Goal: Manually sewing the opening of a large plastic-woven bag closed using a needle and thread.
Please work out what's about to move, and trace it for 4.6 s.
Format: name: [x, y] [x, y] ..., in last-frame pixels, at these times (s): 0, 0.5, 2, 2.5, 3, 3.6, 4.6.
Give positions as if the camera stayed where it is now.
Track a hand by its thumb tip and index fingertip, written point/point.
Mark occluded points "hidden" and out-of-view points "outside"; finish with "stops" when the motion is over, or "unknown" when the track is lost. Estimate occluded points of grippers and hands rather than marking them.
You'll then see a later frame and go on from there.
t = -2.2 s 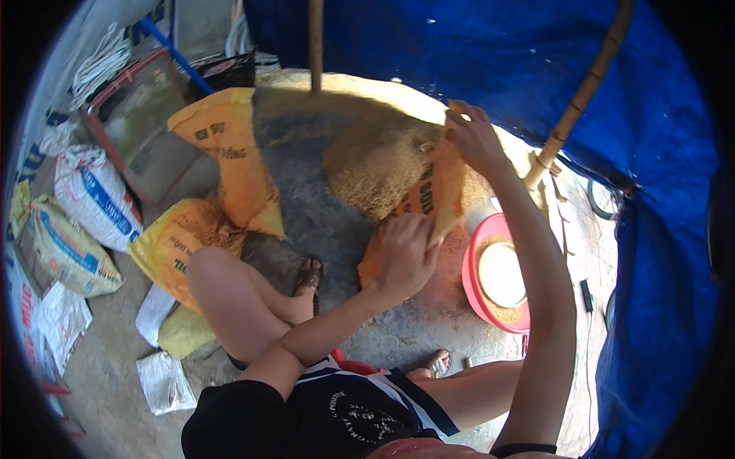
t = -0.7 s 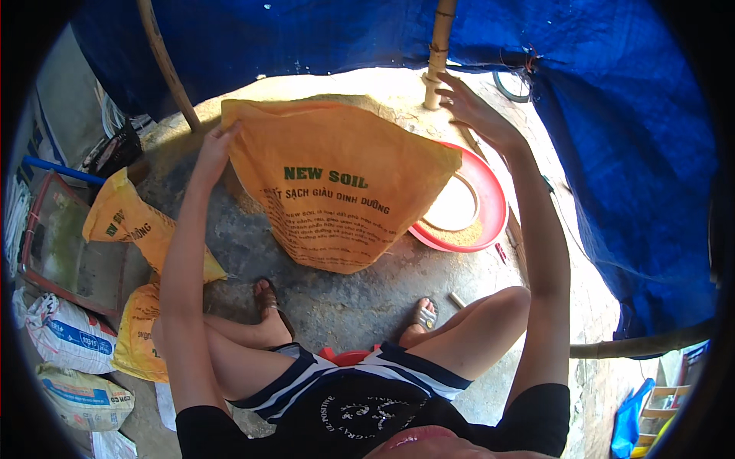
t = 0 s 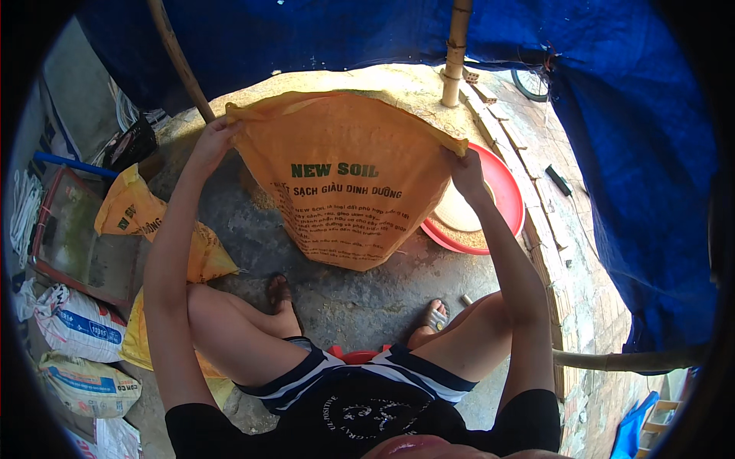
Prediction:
large open orange NEW SOIL woven bag: [342, 181] [338, 179] [340, 184] [339, 180] [348, 173] [346, 166] [346, 166]
small white plastic bowl: hidden hidden hidden hidden [514, 308] [527, 317] [502, 271]
left hand: [239, 124]/[246, 119] [226, 135]/[234, 132] [239, 145]/[243, 136] [233, 140]/[238, 125] [315, 122]/[324, 98] [434, 166]/[438, 160] [417, 194]/[422, 191]
right hand: [443, 150]/[437, 146] [446, 132]/[437, 115] [450, 133]/[448, 126] [452, 129]/[449, 126] [493, 202]/[488, 202] [503, 300]/[500, 304] [464, 304]/[473, 300]

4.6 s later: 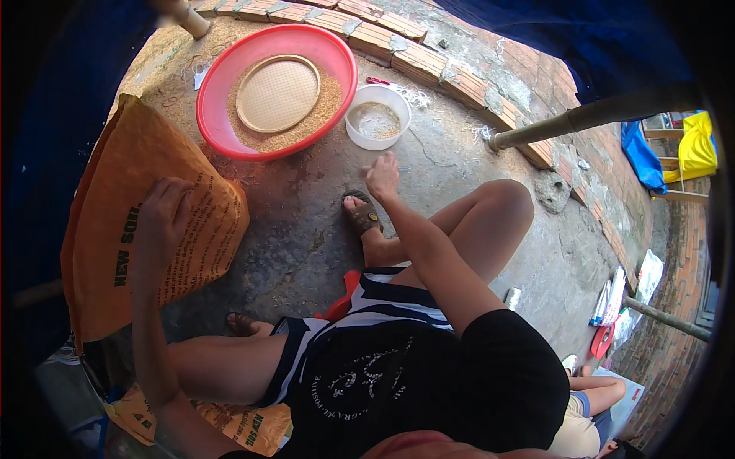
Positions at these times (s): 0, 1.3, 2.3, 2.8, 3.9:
wooden-handled sewing needle: [374, 169] [324, 187] [268, 213] [263, 226] [262, 266]
left hand: [185, 195]/[187, 186] [179, 219]/[177, 208] [135, 392]/[131, 378] [297, 447]/[295, 441] [283, 419]/[282, 411]
right hand: [372, 172]/[376, 160] [328, 184]/[330, 186] [249, 218]/[250, 218] [242, 230]/[243, 231] [240, 268]/[242, 269]

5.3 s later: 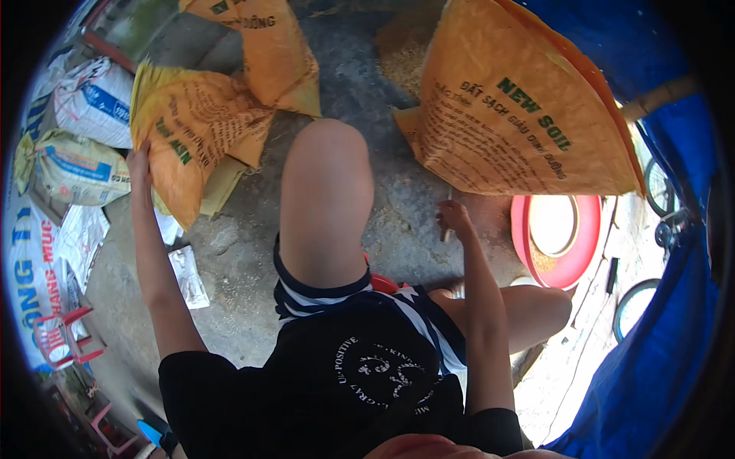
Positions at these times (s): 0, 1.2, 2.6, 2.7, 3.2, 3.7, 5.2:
tied orange NEW SOIL sack: [189, 132] [255, 157] stops
wooden-handled sewing needle: [447, 229] [463, 209] [458, 265] [457, 263] [443, 253] [444, 262] [444, 262]
left hand: [147, 138]/[148, 135] [365, 16]/[379, 3] [543, 205]/[550, 203] [530, 217]/[537, 215] [509, 242]/[513, 237] [424, 254]/[447, 245] [437, 228]/[444, 224]
right hand: [441, 205]/[438, 205] [458, 204]/[456, 200] [472, 258]/[476, 267] [471, 256]/[475, 266] [446, 246]/[471, 247] [470, 240]/[469, 236] [390, 393]/[385, 404]

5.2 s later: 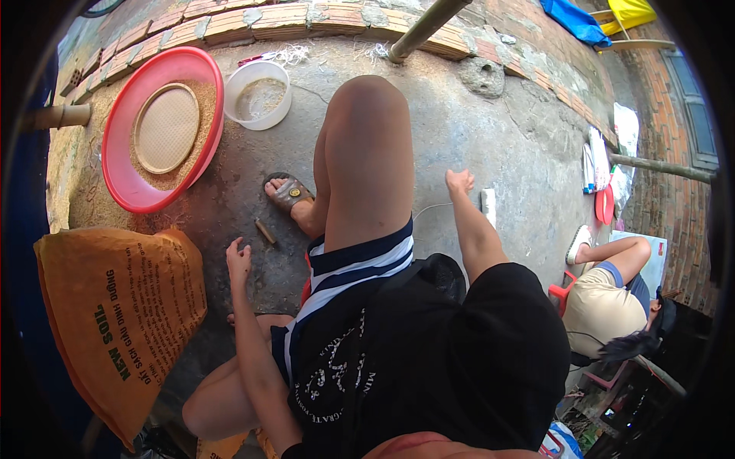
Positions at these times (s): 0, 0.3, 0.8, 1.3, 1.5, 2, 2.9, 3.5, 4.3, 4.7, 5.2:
small white plastic bowl: [257, 95] [257, 95] [257, 95] [257, 95] [257, 95] [257, 95] [257, 95] [257, 95] [256, 95] [269, 88] [344, 43]
spool of white thread: [488, 207] [492, 207] [462, 190] [277, 1] [121, 137] [156, 286] [229, 247] [249, 254] stops
left hand: [246, 246]/[240, 236] [245, 239]/[238, 230] [247, 249]/[241, 239] [218, 231]/[212, 222] [192, 219]/[188, 204] [169, 249]/[177, 235] [245, 251]/[223, 247] [199, 248]/[188, 242] [181, 228]/[184, 218] [195, 212]/[199, 204] [207, 209]/[210, 202]
right hand: [449, 173]/[465, 169] [480, 209]/[501, 202] [454, 190]/[468, 185] [302, 5]/outside [167, 99]/[161, 72] [186, 228]/[167, 202] [149, 177]/[162, 180] [117, 224]/[130, 226] [271, 136]/[281, 121] [289, 65]/[297, 67] [357, 58]/[355, 65]

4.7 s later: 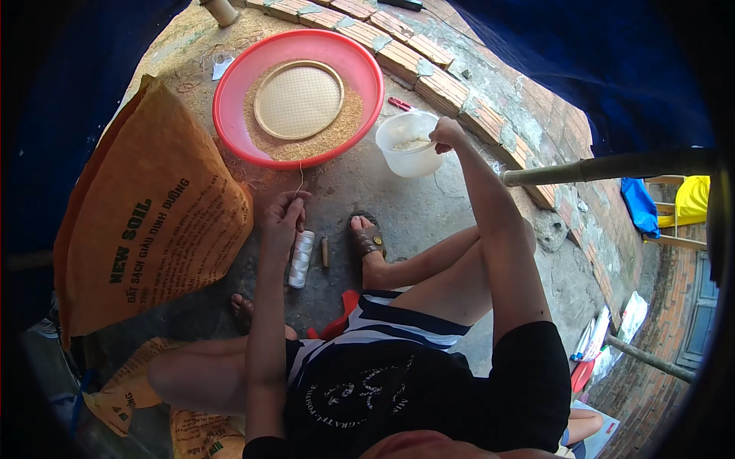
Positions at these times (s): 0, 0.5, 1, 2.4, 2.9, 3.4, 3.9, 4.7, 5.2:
small white plastic bowl: [411, 143] [479, 148] [481, 160] [482, 166] stops
red thread snips: [401, 104] [401, 104] [401, 104] [401, 104] [394, 125] [400, 135] [397, 162] [384, 160] [378, 180]
left hand: [300, 199]/[307, 195] [308, 204]/[314, 199] [311, 210]/[317, 208] [319, 213]/[324, 212] [311, 217]/[316, 215] [311, 215]/[316, 213] [317, 212]/[322, 210] [256, 210]/[269, 205] [172, 234]/[189, 224]
right hand: [433, 135]/[437, 141] [476, 163]/[471, 167] [437, 167]/[465, 152] [452, 128]/[451, 133] [443, 129]/[446, 129] [460, 127]/[460, 126] [462, 124]/[455, 120] [388, 175]/[393, 162] [414, 91]/[416, 83]

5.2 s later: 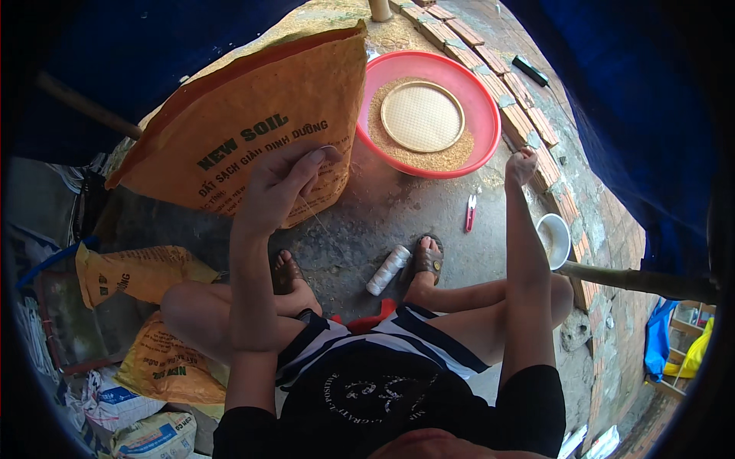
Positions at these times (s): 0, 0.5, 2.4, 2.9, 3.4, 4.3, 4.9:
left hand: [315, 153]/[331, 154] [239, 103]/[252, 100] [142, 192]/[144, 187] [139, 186]/[140, 183] [133, 189]/[135, 185] [147, 199]/[148, 196] [126, 175]/[126, 172]
right hand: [520, 155]/[523, 149] [300, 107]/[290, 107] [384, 44]/[390, 43] [386, 44]/[389, 46] [383, 58]/[382, 66] [412, 15]/[407, 22] [422, 32]/[419, 37]

